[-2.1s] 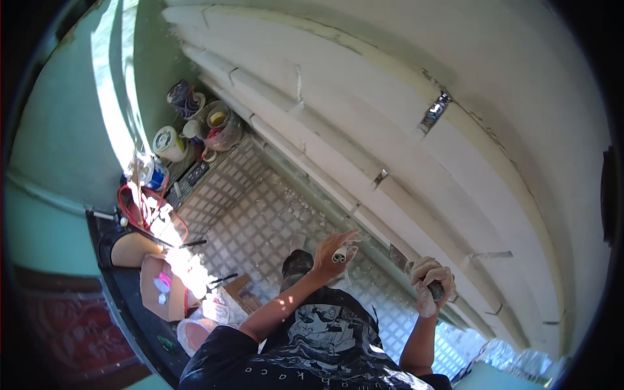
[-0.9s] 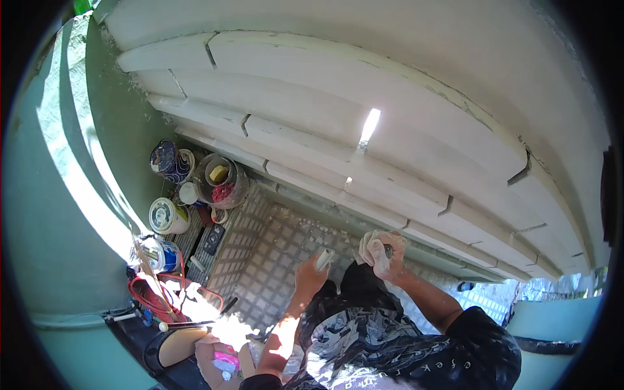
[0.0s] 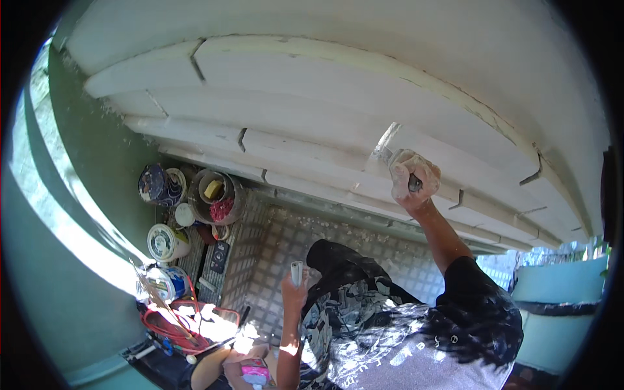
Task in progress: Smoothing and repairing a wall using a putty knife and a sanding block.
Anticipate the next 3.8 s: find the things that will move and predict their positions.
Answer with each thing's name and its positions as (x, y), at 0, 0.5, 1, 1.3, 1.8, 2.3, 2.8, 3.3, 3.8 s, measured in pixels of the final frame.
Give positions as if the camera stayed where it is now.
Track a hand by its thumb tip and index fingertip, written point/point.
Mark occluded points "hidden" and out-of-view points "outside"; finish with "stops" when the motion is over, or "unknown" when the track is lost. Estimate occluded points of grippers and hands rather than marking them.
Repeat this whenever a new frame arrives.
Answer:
putty knife with dark green handle: (400, 170) (415, 172) (438, 163) (435, 161) (442, 181) (443, 172) (420, 189) (426, 186) (413, 177)
white sanding block: (296, 273) (310, 214) (318, 225) (321, 229) (319, 236) (323, 232) (325, 235) (325, 232) (324, 229)
left hand: (305, 273)/(304, 271) (318, 218)/(319, 215) (312, 219)/(325, 218) (316, 220)/(326, 224) (316, 224)/(326, 231) (321, 225)/(330, 230) stops
right hand: (393, 160)/(398, 170) (427, 181)/(407, 185) (472, 213)/(428, 195) (471, 212)/(425, 191) (481, 228)/(446, 202) (484, 204)/(444, 188) (458, 237)/(425, 216) (455, 213)/(423, 199) (429, 174)/(402, 176)

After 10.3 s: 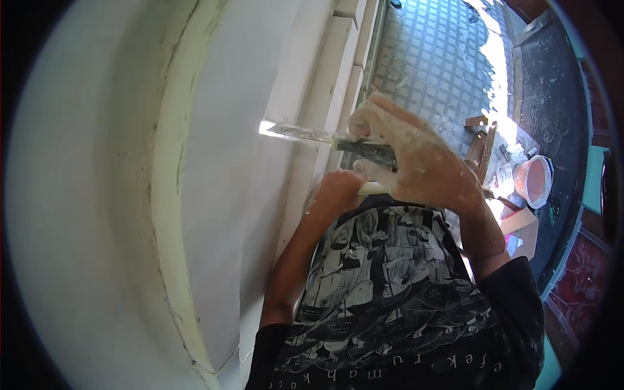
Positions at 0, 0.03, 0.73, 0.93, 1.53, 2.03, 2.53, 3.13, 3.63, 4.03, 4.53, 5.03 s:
putty knife with dark green handle: (339, 142) (340, 141) (312, 107) (342, 90) (334, 113) (320, 132) (323, 146) (335, 130) (324, 170) (342, 214) (339, 281) (280, 318)
white sanding block: (372, 188) (374, 188) (373, 186) (378, 180) (378, 185) (375, 183) (372, 181) (371, 181) (382, 162) (379, 207) (394, 258) (367, 286)
left hand: (361, 192)/(363, 181) (361, 194)/(364, 183) (366, 194)/(366, 180) (373, 190)/(370, 173) (374, 191)/(374, 174) (368, 190)/(364, 181) (364, 193)/(363, 178) (380, 192)/(373, 184) (394, 161)/(381, 172) (387, 201)/(388, 214) (396, 254)/(385, 256) (368, 281)/(355, 288)
right hand: (357, 162)/(364, 139) (361, 159)/(367, 136) (408, 50)/(329, 94) (445, 80)/(350, 112) (429, 69)/(361, 102) (378, 103)/(332, 131) (430, 102)/(373, 130) (413, 47)/(371, 98) (327, 142)/(343, 154) (306, 172)/(332, 193) (336, 292)/(339, 281) (287, 326)/(279, 325)

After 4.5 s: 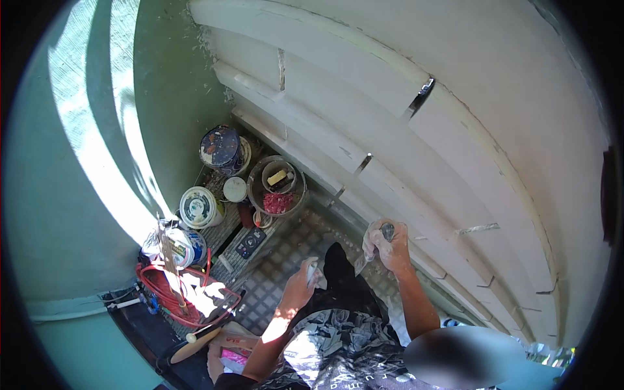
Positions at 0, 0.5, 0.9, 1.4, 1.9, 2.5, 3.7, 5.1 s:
putty knife with dark green handle: (378, 242) (360, 166) (250, 97) (248, 76) (269, 82) (290, 88) (266, 69) (283, 83)
white sanding block: (313, 272) (299, 241) (291, 253) (274, 273) (267, 273) (206, 174) (170, 60) (166, 62)
left hand: (319, 276)/(316, 263) (304, 244)/(300, 228) (302, 248)/(286, 234) (282, 267)/(265, 256) (275, 267)/(261, 256) (215, 165)/(211, 160) (170, 61)/(170, 45) (160, 59)/(163, 47)
right hand: (367, 235)/(371, 239) (336, 163)/(349, 159) (234, 99)/(242, 100) (235, 67)/(238, 67) (225, 88)/(227, 87) (278, 79)/(280, 86) (285, 61)/(281, 80) (315, 80)/(303, 96)

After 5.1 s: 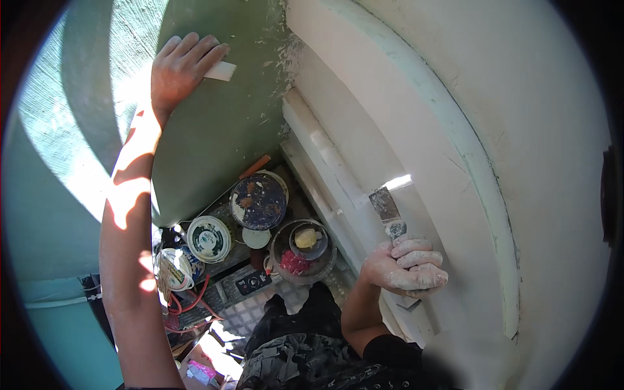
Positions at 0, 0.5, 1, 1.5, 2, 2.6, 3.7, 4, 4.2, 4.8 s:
putty knife with dark green handle: (396, 229) (398, 227) (404, 232) (417, 228) (397, 222) (412, 219) (398, 229) (394, 265) (395, 272) (367, 337)
white sanding block: (218, 71) (219, 68) (222, 69) (223, 68) (216, 68) (248, 67) (222, 65) (225, 64) (220, 66) (211, 72)
left hand: (209, 61)/(220, 44) (213, 57)/(224, 41) (214, 57)/(226, 44) (216, 56)/(227, 44) (208, 60)/(220, 45) (240, 55)/(253, 43) (222, 58)/(238, 45) (217, 55)/(229, 41) (217, 56)/(224, 44) (209, 80)/(214, 66)
right hand: (440, 273)/(412, 267) (418, 308)/(395, 279) (413, 317)/(395, 286) (422, 275)/(405, 266) (397, 221)/(392, 233) (395, 226)/(402, 238) (404, 255)/(398, 257) (406, 274)/(400, 282) (392, 287)/(401, 283) (359, 337)/(368, 334)

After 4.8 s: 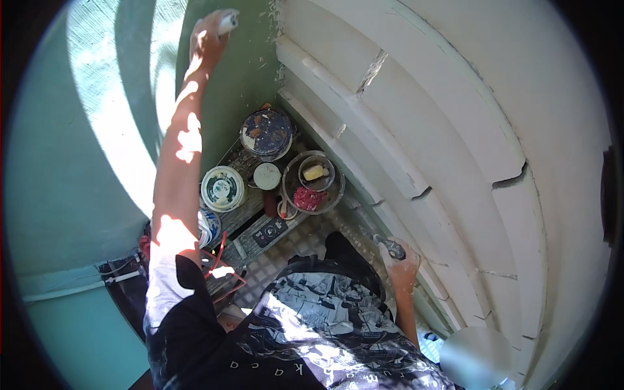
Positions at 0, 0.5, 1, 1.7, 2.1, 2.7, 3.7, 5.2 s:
putty knife with dark green handle: (390, 247) (337, 168) (329, 150) (327, 128) (322, 145) (336, 139) (340, 144) (369, 236)
white sanding block: (227, 22) (277, 282) (295, 311) (296, 309) (287, 305) (269, 297) (271, 292) (249, 255)
left hand: (226, 28)/(229, 18) (281, 278)/(281, 277) (294, 305)/(297, 306) (295, 304)/(297, 303) (286, 299)/(290, 300) (271, 291)/(270, 292) (273, 286)/(273, 290) (255, 250)/(256, 249)
right hand: (382, 248)/(390, 244) (323, 165)/(330, 169) (321, 137)/(322, 140) (323, 117)/(324, 124) (315, 124)/(317, 130) (304, 151)/(316, 156) (328, 136)/(332, 140) (378, 229)/(372, 229)

